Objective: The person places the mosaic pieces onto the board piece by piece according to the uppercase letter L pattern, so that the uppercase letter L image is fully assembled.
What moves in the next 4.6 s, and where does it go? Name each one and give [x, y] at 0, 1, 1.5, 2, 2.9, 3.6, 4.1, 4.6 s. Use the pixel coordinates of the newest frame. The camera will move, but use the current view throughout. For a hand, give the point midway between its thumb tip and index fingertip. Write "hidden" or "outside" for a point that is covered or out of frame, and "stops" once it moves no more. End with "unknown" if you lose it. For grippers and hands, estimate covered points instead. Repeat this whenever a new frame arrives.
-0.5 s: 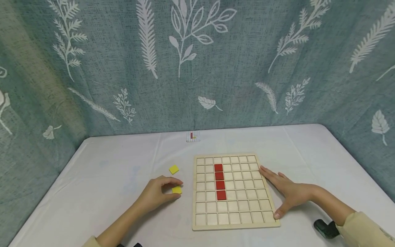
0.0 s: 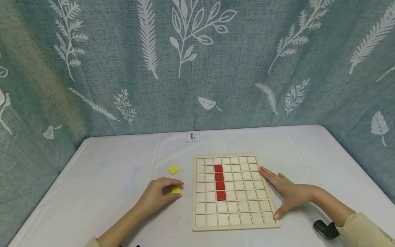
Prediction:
yellow square mosaic tile: [177, 190] [185, 181] [202, 184] [222, 184] [242, 192] stops
left hand: [175, 188] [184, 179] [200, 183] [221, 185] [239, 193] [241, 194] [247, 196] [227, 190]

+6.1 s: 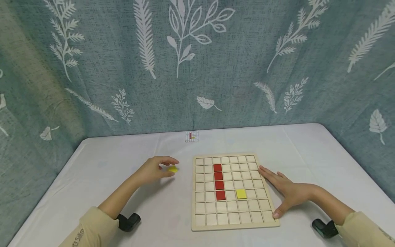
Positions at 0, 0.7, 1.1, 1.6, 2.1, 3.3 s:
yellow square mosaic tile: [173, 169] [173, 170] [175, 172] [175, 172] [175, 170] [196, 178]
left hand: [169, 167] [167, 169] [169, 170] [171, 172] [171, 170] [193, 177]

